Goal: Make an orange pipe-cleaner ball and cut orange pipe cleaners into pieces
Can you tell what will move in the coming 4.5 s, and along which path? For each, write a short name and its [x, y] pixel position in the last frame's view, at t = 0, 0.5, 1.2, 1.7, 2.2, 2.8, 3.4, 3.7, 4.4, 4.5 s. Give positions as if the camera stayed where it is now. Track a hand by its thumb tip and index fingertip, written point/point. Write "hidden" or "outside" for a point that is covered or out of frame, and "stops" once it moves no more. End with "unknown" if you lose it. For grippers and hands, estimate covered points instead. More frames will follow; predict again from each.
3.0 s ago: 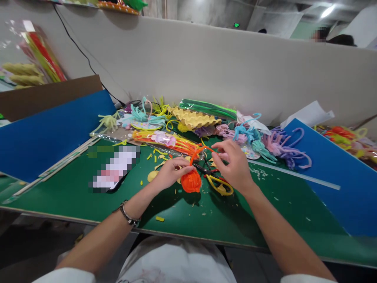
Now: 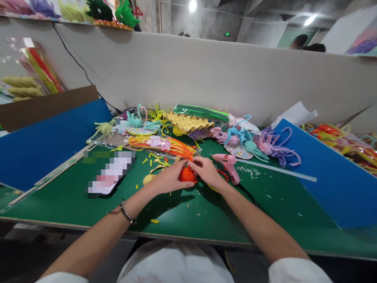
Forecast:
orange pipe-cleaner ball with tail: [188, 175] [189, 164] [184, 151] [180, 153] [180, 154] [163, 144] [163, 146] [162, 144] [175, 186] [175, 188]
left hand: [192, 183]/[190, 162] [191, 163]/[194, 158] [184, 152]/[185, 146] [182, 153]/[179, 147] [187, 158]/[184, 148] unknown
right hand: [187, 163]/[191, 169] [198, 148]/[196, 154] [192, 153]/[185, 163] [189, 160]/[181, 169] [187, 163]/[179, 169] [187, 165]/[185, 180] [201, 167]/[190, 181] [201, 176]/[190, 197] [209, 149]/[201, 163] [214, 143]/[205, 154]

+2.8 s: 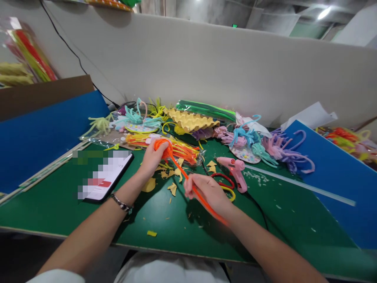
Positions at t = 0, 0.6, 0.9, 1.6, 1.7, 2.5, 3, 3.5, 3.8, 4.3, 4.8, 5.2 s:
orange pipe-cleaner ball with tail: [163, 148] [163, 149] [162, 147] [176, 204] [177, 204] [183, 201] stops
right hand: [191, 175]/[188, 191] [209, 178]/[194, 195] [208, 189]/[194, 214] [220, 159]/[209, 174] [226, 151]/[214, 163] [231, 153]/[221, 163] [230, 154]/[222, 163] [216, 164]/[212, 163] [213, 170]/[212, 170] [211, 173]/[210, 175] [209, 175]/[209, 178] [208, 172]/[207, 175]

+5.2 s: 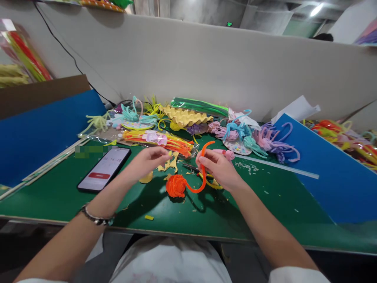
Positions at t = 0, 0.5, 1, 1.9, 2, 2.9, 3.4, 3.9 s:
orange pipe-cleaner ball with tail: [176, 186] [173, 188] [172, 187] [167, 183] stops
short yellow pipe-cleaner piece: [171, 154] hidden hidden [190, 149] stops
left hand: [172, 157]/[167, 161] [200, 162]/[195, 165] [199, 157]/[198, 162] [184, 159]/[183, 160] [185, 158]/[184, 158] [189, 149]/[184, 158] [191, 150]/[187, 161] [190, 146]/[187, 163]
right hand: [196, 158]/[197, 162] [193, 156]/[197, 154] [192, 153]/[196, 154] [193, 144]/[194, 148] [192, 144]/[192, 148] [191, 147]/[193, 151] [195, 147]/[198, 151] [193, 150]/[196, 154]

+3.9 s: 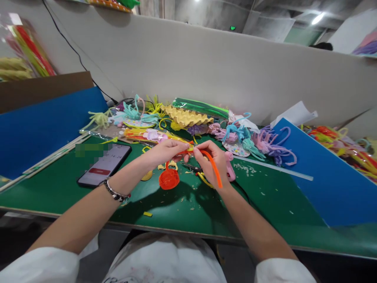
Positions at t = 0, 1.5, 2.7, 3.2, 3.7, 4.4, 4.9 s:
orange pipe-cleaner ball with tail: [169, 179] [168, 179] [166, 188] [170, 184] [172, 178] [172, 168] [175, 166]
short yellow pipe-cleaner piece: [191, 147] [189, 147] hidden hidden [192, 148] [192, 138] [194, 137]
left hand: [191, 145]/[187, 161] [189, 146]/[193, 143] [192, 154]/[192, 147] [172, 187]/[175, 170] [179, 156]/[187, 153] [191, 137]/[190, 149] [193, 139]/[192, 150]
right hand: [194, 149]/[196, 153] [194, 154]/[194, 155] [191, 156]/[190, 156] [196, 153]/[198, 157] [198, 147]/[201, 151] [195, 139]/[192, 142] [197, 139]/[194, 142]

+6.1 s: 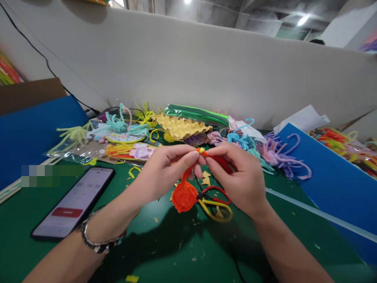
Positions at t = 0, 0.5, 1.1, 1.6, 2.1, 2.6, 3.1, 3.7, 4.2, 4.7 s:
orange pipe-cleaner ball with tail: [184, 197] [189, 192] [182, 202] [178, 193] [179, 188] [180, 198] [182, 229] [181, 224] [173, 189] [175, 180]
short yellow pipe-cleaner piece: [201, 150] [200, 151] [199, 149] [199, 148] [195, 152] [202, 167] [211, 186] [204, 158] hidden hidden
left hand: [200, 154]/[203, 172] [198, 155]/[197, 170] [200, 160]/[198, 175] [197, 152]/[196, 165] [193, 154]/[191, 161] [198, 175]/[202, 182] [206, 186]/[205, 198] [201, 162]/[203, 176] [194, 151]/[193, 165] [192, 154]/[191, 160]
right hand: [208, 157]/[204, 158] [204, 164]/[199, 165] [205, 163]/[196, 158] [206, 159]/[202, 157] [203, 162]/[198, 159] [205, 179]/[202, 180] [205, 178]/[205, 176] [209, 163]/[210, 164] [200, 167]/[193, 150] [198, 178]/[186, 156]

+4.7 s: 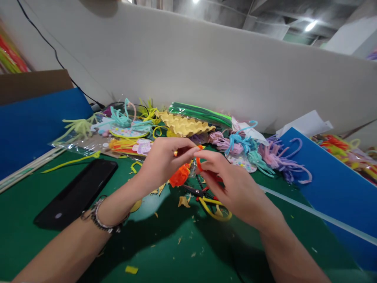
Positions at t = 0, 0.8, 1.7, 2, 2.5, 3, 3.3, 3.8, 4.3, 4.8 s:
orange pipe-cleaner ball with tail: [180, 175] [176, 187] [177, 220] [182, 196] [178, 189] [179, 198] [178, 209] [174, 193] [174, 192] [179, 205]
left hand: [197, 150]/[195, 157] [204, 159]/[202, 170] [205, 159]/[195, 173] [204, 159]/[202, 174] [195, 167]/[191, 173] [204, 163]/[200, 176] [205, 166]/[203, 180] [197, 163]/[192, 172] [202, 163]/[197, 175] [203, 163]/[199, 177]
right hand: [203, 174]/[192, 152] [210, 168]/[200, 161] [208, 169]/[200, 161] [208, 164]/[199, 163] [203, 169]/[206, 174] [207, 165]/[204, 164] [210, 166]/[201, 164] [205, 166]/[200, 170] [204, 166]/[197, 163] [203, 174]/[198, 167]

